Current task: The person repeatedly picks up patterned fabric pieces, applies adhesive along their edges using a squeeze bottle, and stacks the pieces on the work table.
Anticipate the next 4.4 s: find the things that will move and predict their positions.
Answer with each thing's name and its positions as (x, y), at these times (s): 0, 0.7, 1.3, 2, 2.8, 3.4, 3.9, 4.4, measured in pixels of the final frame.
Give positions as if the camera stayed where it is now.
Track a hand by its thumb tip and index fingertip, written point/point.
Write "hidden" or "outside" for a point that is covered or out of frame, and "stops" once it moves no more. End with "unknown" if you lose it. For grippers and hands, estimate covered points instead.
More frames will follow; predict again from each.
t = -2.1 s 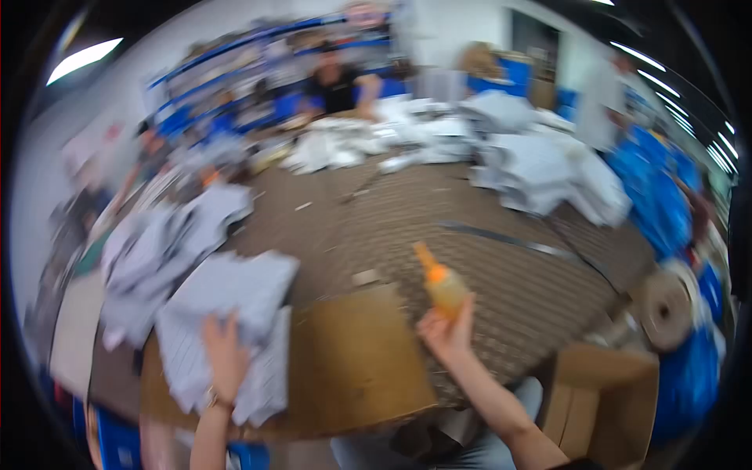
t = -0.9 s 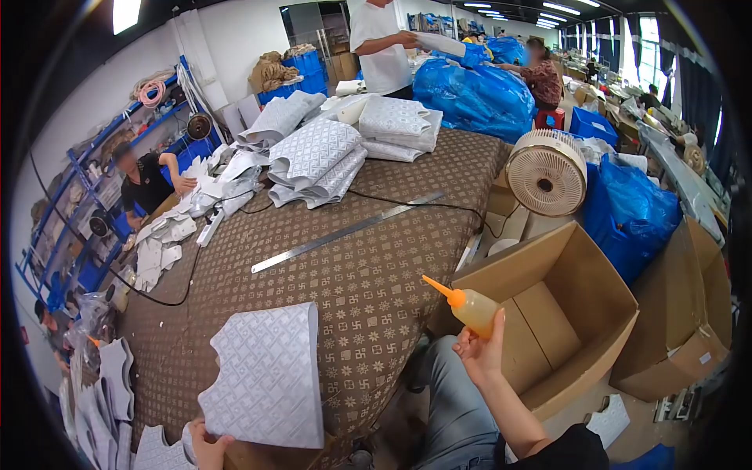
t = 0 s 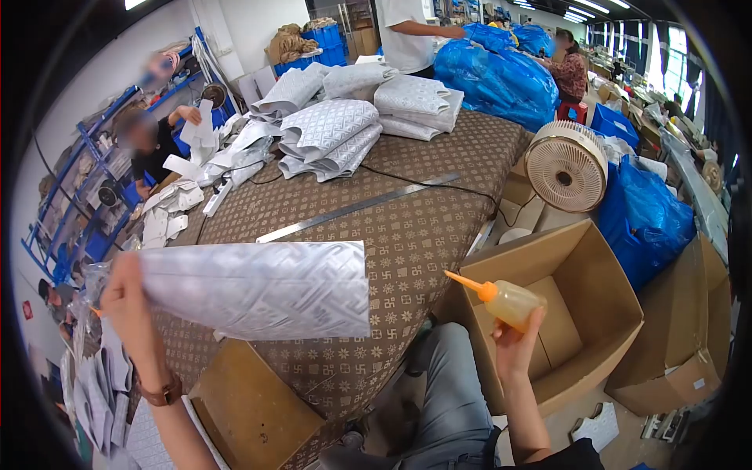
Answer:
glue squeeze bottle with orange nozzle: (509, 302) (486, 313) (432, 302) (426, 310) (434, 317) (418, 345) (402, 414) (423, 385)
silver-white patterned fabric piece: (261, 288) (297, 309) (303, 311) (299, 321) (305, 371) (308, 374) stops
left hand: (128, 261)/(144, 270) (193, 248)/(202, 260) (236, 256)/(239, 267) (222, 279)/(229, 288) (234, 398)/(232, 397) (239, 401)/(237, 399) (242, 405)/(236, 403) (263, 311)/(245, 298)
right hand: (546, 309)/(513, 301) (519, 316)/(510, 294) (440, 316)/(462, 285) (437, 311)/(448, 296) (453, 307)/(445, 301) (435, 331)/(429, 329) (417, 396)/(409, 399) (441, 368)/(429, 372)

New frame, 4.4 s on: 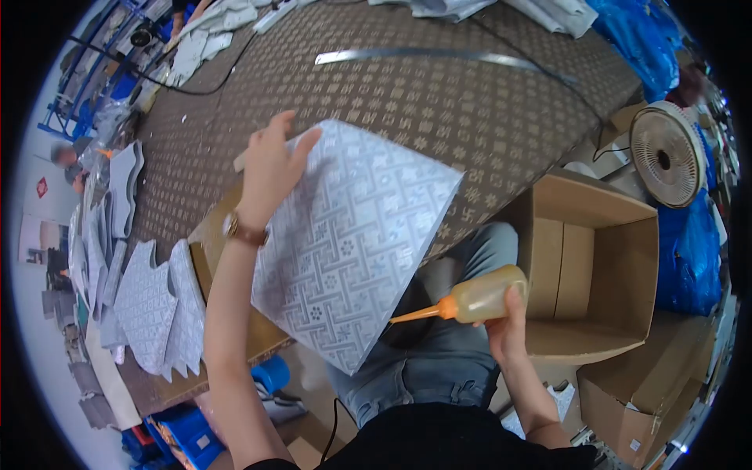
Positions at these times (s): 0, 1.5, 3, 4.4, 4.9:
glue squeeze bottle with orange nozzle: (483, 296) (516, 256) (493, 256) (566, 126) (572, 127)
silver-white patterned fabric piece: (350, 239) (343, 217) (357, 215) outside outside
left hand: (311, 139)/(290, 117) (259, 127)/(251, 114) (270, 238)/(257, 207) outside (553, 60)/(584, 55)
right hand: (515, 287)/(493, 282) (543, 258)/(532, 246) (520, 251)/(505, 242) (591, 150)/(563, 124) (592, 151)/(564, 123)

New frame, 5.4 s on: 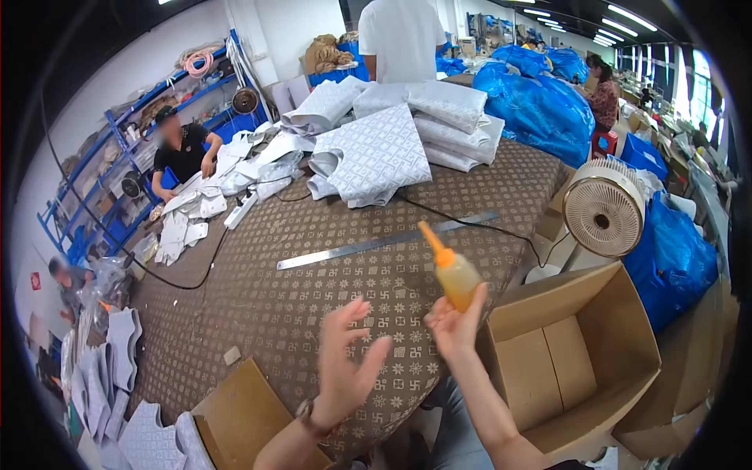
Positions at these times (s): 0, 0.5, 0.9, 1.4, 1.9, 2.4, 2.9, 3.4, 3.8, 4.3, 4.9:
glue squeeze bottle with orange nozzle: (456, 276) (310, 299) (317, 296) (318, 292) (333, 303) (369, 313) (375, 346) (427, 352) (462, 353) (489, 366) (477, 402)
silver-white patterned fabric piece: (374, 155) (374, 155) (352, 141) (344, 138) stops
silver-white patterned fabric piece: (150, 441) (150, 441) (150, 441) (150, 441) (150, 441) (150, 441) (155, 449) (190, 439) (232, 423) (230, 417) (275, 406)
left hand: (375, 342)/(365, 316) (324, 295)/(305, 291) (335, 295)/(316, 289) (339, 293)/(318, 285) (340, 314)/(321, 298) outside outside unknown
right hand: (483, 289)/(448, 289) (400, 190)/(404, 206) (379, 148)/(390, 148) (398, 134)/(408, 131) (356, 303)/(346, 305) (386, 318)/(382, 301) (415, 343)/(385, 343) unknown

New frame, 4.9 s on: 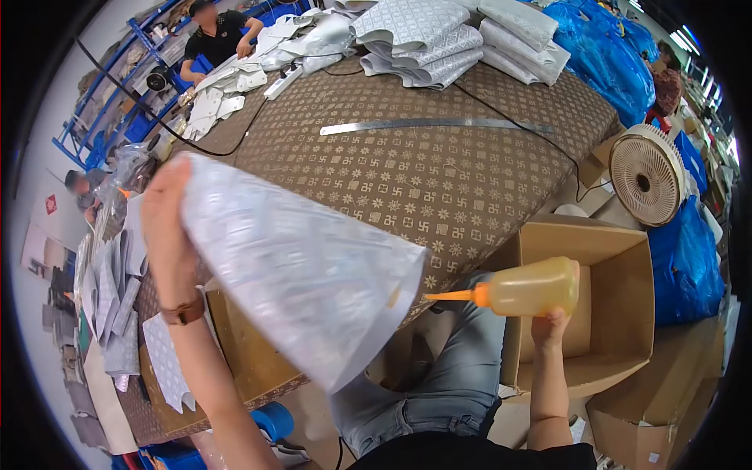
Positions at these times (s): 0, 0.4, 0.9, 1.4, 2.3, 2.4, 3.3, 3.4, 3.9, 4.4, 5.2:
glue squeeze bottle with orange nozzle: (525, 290) (489, 286) (487, 289) (479, 295) (519, 242) (517, 237) (453, 339) (451, 346) (449, 356) (504, 297) (496, 291)
silver-white patterned fabric piece: (305, 268) (345, 268) (345, 271) (344, 273) (356, 278) (355, 277) (360, 278) (359, 278) (362, 273) (357, 212) (341, 270)
left hand: (181, 166)/(192, 163) (272, 207)/(277, 206) (268, 218)/(273, 215) (265, 225)/(270, 221) (278, 287)/(280, 277) (279, 287)/(280, 276) (281, 289)/(281, 279) (279, 287)/(274, 273) (358, 183)/(346, 171) (268, 109)/(272, 122) (280, 214)/(272, 217)
right hand: (553, 308)/(554, 269) (503, 301)/(519, 272) (504, 300)/(514, 277) (501, 296)/(498, 283) (539, 241)/(538, 239) (537, 236)/(537, 235) (475, 329)/(466, 325) (472, 336)/(461, 333) (474, 345)/(454, 345) (527, 296)/(511, 292) (512, 292)/(517, 285)

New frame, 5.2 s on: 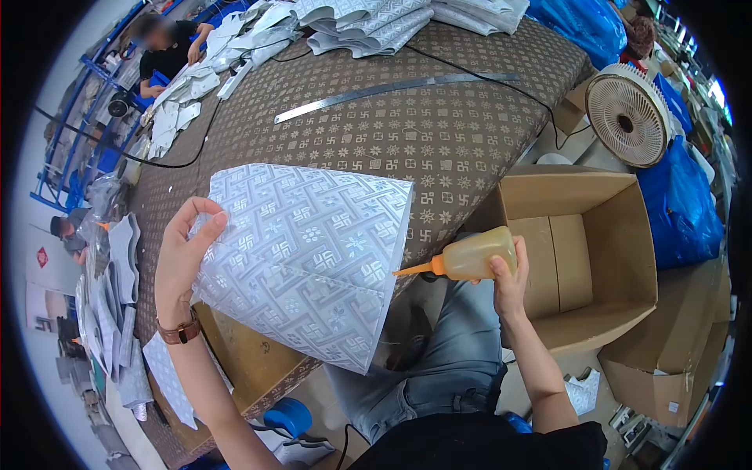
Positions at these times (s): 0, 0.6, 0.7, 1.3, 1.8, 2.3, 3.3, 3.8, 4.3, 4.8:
glue squeeze bottle with orange nozzle: (475, 256) (481, 248) (488, 233) (482, 230) (433, 323) (524, 172) (493, 120) (484, 119) (473, 128) (478, 134)
silver-white patterned fabric piece: (308, 258) (316, 261) (322, 263) (332, 269) (338, 268) (334, 271) outside outside stops
silver-white patterned fabric piece: (168, 378) (168, 378) (168, 378) (168, 378) (168, 378) (168, 378) (168, 378) (168, 378) (168, 378) (107, 403)
left hand: (223, 216)/(218, 221) (221, 287)/(193, 243) (243, 297)/(225, 262) (258, 301)/(248, 277) (258, 302)/(247, 281) (260, 346)/(254, 335) (426, 14)/outside (201, 337)/(193, 324) (227, 408)/(224, 412) (221, 356)/(200, 364)
right hand: (492, 255)/(498, 247) (504, 238)/(483, 243) (516, 223)/(496, 224) (505, 222)/(501, 217) (454, 310)/(442, 309) (544, 177)/(505, 186) (519, 134)/(480, 130) (512, 129)/(473, 131) (497, 133)/(464, 136) (509, 141)/(472, 143)

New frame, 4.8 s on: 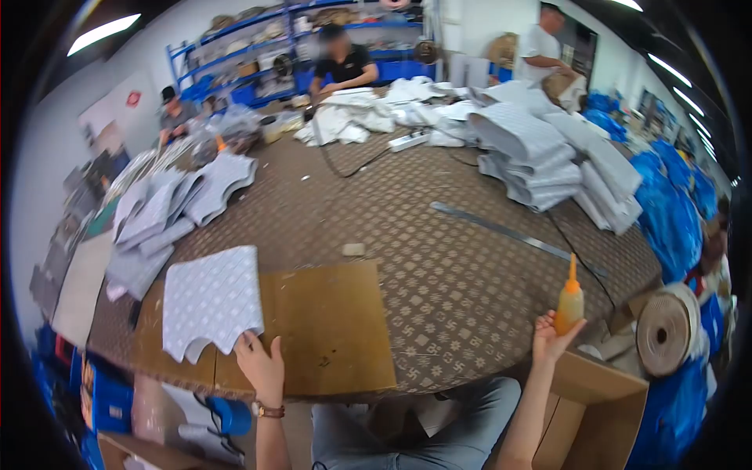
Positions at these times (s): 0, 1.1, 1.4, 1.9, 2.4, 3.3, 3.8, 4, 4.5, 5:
glue squeeze bottle with orange nozzle: (570, 307) (575, 388) (554, 388) (535, 375) (527, 383) (529, 387) (545, 368) (525, 382) (465, 429) (505, 418)
silver-white patterned fabric piece: (214, 301) (411, 295) (425, 307) (423, 321) (418, 327) (412, 327) (410, 343) (412, 343) (410, 343) (418, 348)
left hand: (276, 339)/(250, 329) (385, 204)/(387, 210) (438, 212)/(438, 216) (425, 255)/(424, 255) (408, 263)/(409, 263) (349, 288)/(353, 274) (364, 314)/(363, 300) (365, 314)/(364, 301) (363, 314)/(361, 301) (464, 264)/(451, 242)
right hand: (585, 320)/(563, 311) (601, 401)/(592, 376) (576, 402)/(575, 382) (546, 383)/(556, 376) (544, 386)/(541, 380) (553, 385)/(535, 379) (561, 369)/(560, 365) (545, 381)/(541, 381) (492, 422)/(474, 422) (535, 411)/(515, 409)

